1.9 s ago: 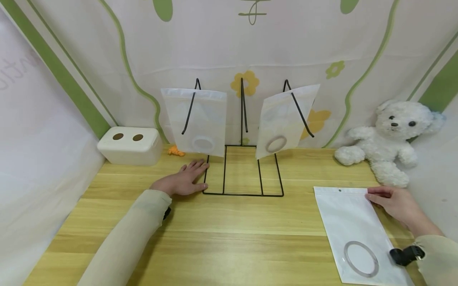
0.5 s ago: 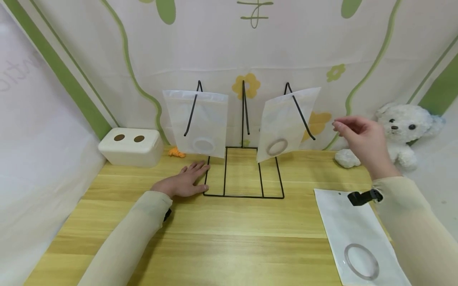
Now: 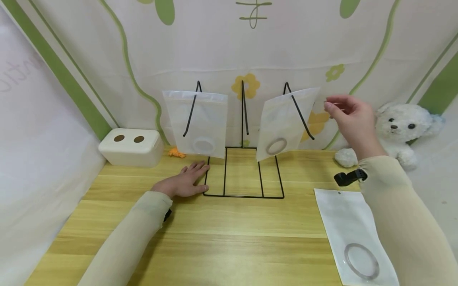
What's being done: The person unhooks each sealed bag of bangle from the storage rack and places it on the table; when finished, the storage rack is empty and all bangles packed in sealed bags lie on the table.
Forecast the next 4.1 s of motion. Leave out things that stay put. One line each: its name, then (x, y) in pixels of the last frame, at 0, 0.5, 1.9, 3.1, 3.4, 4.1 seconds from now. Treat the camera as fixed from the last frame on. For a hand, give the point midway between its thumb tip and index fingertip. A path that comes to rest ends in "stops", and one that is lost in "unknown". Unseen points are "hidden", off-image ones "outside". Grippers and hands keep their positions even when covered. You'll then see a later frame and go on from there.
sealed bag with brownish-pink bangle: (286, 126) (285, 125) (289, 126) (291, 138) (293, 142) (296, 154)
right hand: (327, 101) (320, 95) (328, 102) (333, 114) (337, 119) (345, 129)

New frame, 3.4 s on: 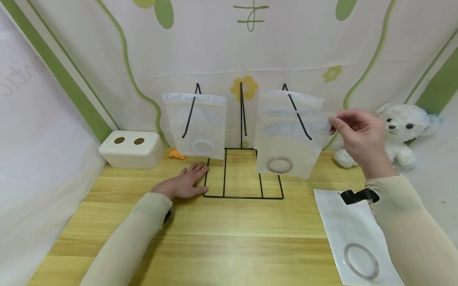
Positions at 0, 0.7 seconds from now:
sealed bag with brownish-pink bangle: (291, 143) (294, 154)
right hand: (335, 119) (342, 130)

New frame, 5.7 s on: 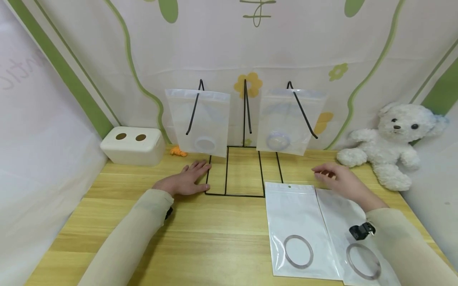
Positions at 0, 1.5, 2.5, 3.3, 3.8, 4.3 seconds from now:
sealed bag with lavender bangle: (289, 122) (289, 122) (290, 126) (293, 132) (295, 137) (297, 143)
right hand: (316, 173) (326, 97) (326, 101) (331, 107) (336, 112) (340, 118)

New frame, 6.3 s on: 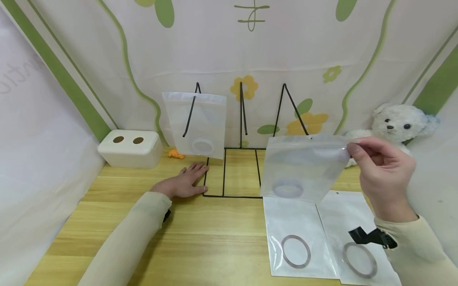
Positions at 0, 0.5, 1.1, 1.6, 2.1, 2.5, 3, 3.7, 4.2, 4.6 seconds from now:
sealed bag with lavender bangle: (302, 168) (289, 178) (251, 198) (238, 202) (236, 221) (235, 225) (235, 226) (239, 227) stops
right hand: (355, 146) (338, 158) (294, 179) (273, 172) (261, 182) (257, 183) (258, 185) (260, 184) (278, 161) (277, 164)

